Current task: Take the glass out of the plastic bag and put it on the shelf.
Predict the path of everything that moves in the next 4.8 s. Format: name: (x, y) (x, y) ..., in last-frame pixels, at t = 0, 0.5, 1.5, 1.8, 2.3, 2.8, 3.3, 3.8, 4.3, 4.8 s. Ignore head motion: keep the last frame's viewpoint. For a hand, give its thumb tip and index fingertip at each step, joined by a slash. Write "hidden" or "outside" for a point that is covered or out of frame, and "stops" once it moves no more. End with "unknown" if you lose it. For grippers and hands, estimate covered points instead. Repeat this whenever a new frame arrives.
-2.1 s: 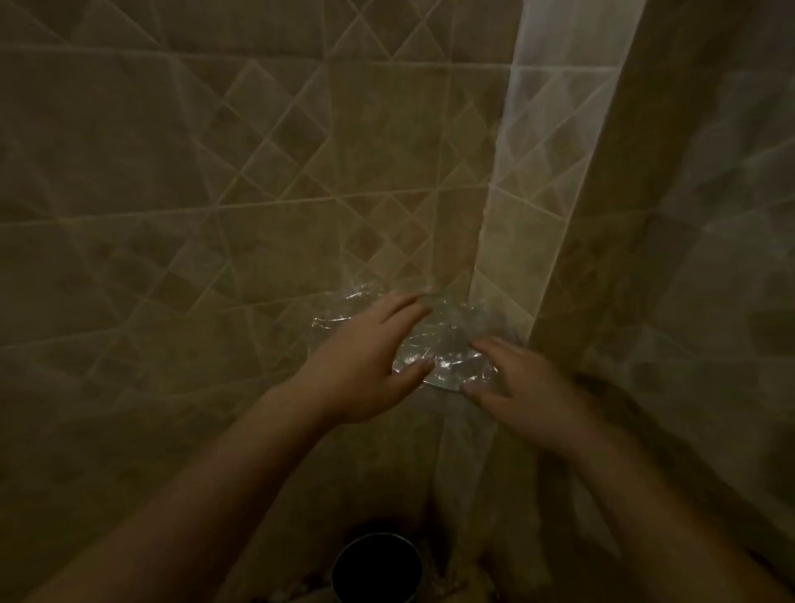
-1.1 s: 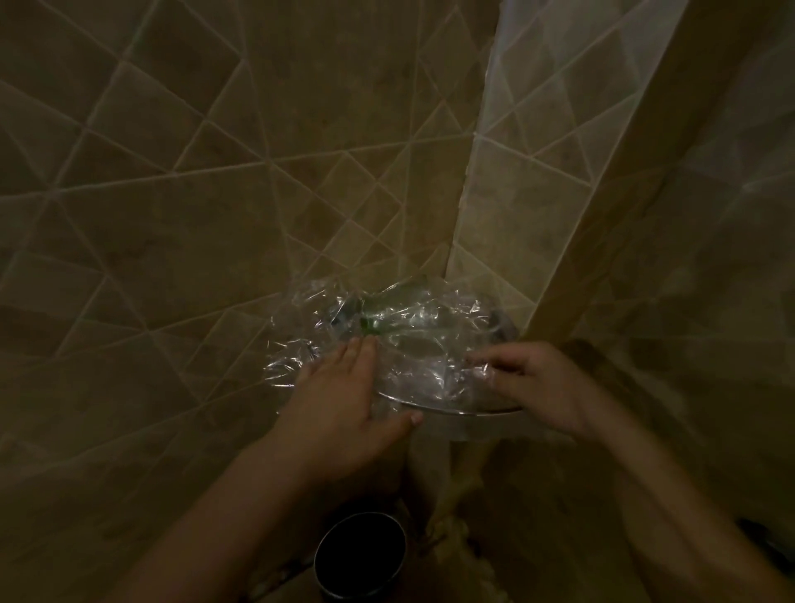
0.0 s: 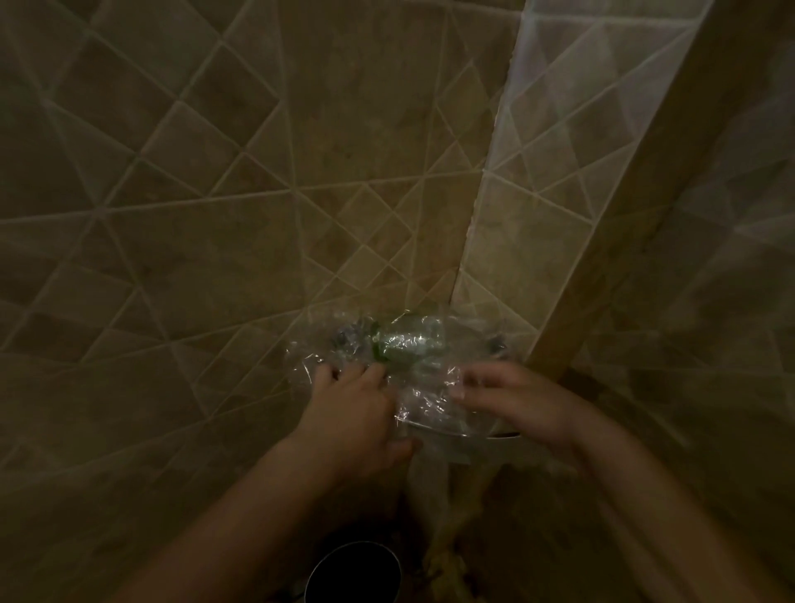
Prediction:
clear plastic bag: (404, 375) (405, 373) (410, 394) (416, 398) (407, 406) (404, 409) (428, 415) (416, 422) (411, 422) (433, 402)
green drinking glass: (405, 341) (405, 341) (405, 341) (405, 341) (405, 341) (441, 402) (549, 321) (396, 315) (403, 330) (414, 331)
clear drinking glass: (435, 388) (448, 389) (477, 344) (473, 336) stops
left hand: (422, 442)/(402, 394) (423, 437)/(419, 358) (389, 451)/(392, 378) (390, 418)/(378, 334) (403, 406)/(382, 333) (406, 414)/(400, 385) (401, 416)/(386, 399) (397, 426)/(376, 405) (382, 416)/(369, 407) (352, 430)/(371, 420)
right hand: (446, 387)/(436, 394) (482, 370)/(452, 370) (469, 344)/(480, 349) (485, 336)/(484, 316) (479, 411)/(471, 410) (466, 416)/(462, 393) (574, 335)/(565, 255) (407, 316)/(404, 305) (414, 339)/(407, 326) (563, 350)/(547, 329)

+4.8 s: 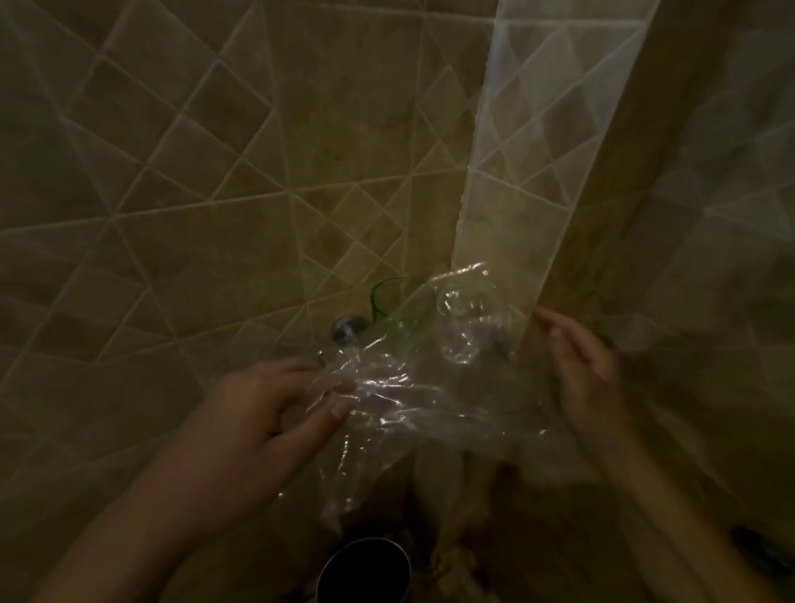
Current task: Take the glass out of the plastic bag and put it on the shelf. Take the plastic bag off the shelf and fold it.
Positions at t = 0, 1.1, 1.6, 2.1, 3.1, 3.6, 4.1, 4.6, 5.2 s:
clear plastic bag: (422, 379) (497, 418) (482, 441) (459, 405) (453, 380) (456, 379) (464, 431) (461, 391) (485, 557)
clear drinking glass: (465, 321) (465, 321) (465, 321) (464, 317) (455, 294) (445, 290) stops
left hand: (345, 400)/(364, 394) (404, 377)/(400, 316) (426, 386)/(406, 307) (411, 353)/(396, 315) (426, 360)/(399, 295) (428, 372)/(402, 306) (384, 344)/(371, 273) (378, 423)/(379, 408) (390, 519)/(392, 523)
right hand: (545, 329)/(530, 310) (522, 443)/(499, 433) (472, 380)/(468, 340) (477, 362)/(463, 330) (471, 331)/(452, 292) (473, 324)/(451, 280) (498, 379)/(491, 350) (562, 392)/(541, 392) (598, 477)/(584, 487)

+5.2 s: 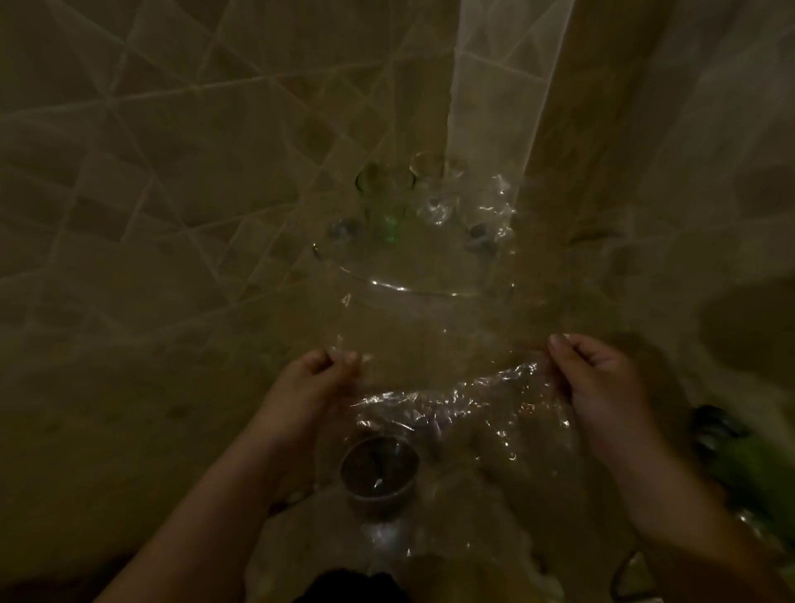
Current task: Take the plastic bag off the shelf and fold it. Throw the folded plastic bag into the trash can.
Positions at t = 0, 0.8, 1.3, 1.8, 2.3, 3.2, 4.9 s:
clear plastic bag: (441, 392) (439, 372) (447, 376) (458, 382) (472, 426) (466, 397) (364, 421)
left hand: (360, 359)/(366, 367) (325, 357)/(338, 380) (334, 364)/(323, 330) (340, 388)/(343, 340) (272, 360)/(286, 351) (399, 389)/(410, 391) (389, 481)/(395, 480)
right hand: (549, 335)/(536, 343) (551, 363)/(541, 379) (572, 374)/(564, 379) (592, 375)/(596, 345) (673, 438)/(675, 429) (534, 375)/(521, 369) (408, 445)/(404, 434)

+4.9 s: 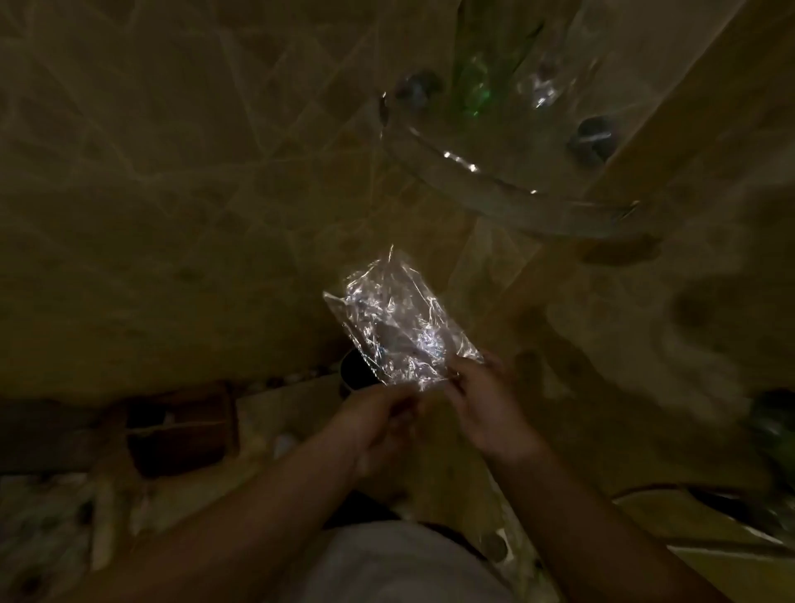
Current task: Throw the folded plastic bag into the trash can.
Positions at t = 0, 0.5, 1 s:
clear plastic bag: (400, 326) (363, 368) (376, 377)
left hand: (418, 393)/(424, 393) (345, 395)/(349, 398) (359, 382)/(355, 386)
right hand: (444, 361)/(441, 349) (388, 393)/(384, 396) (388, 385)/(389, 391)

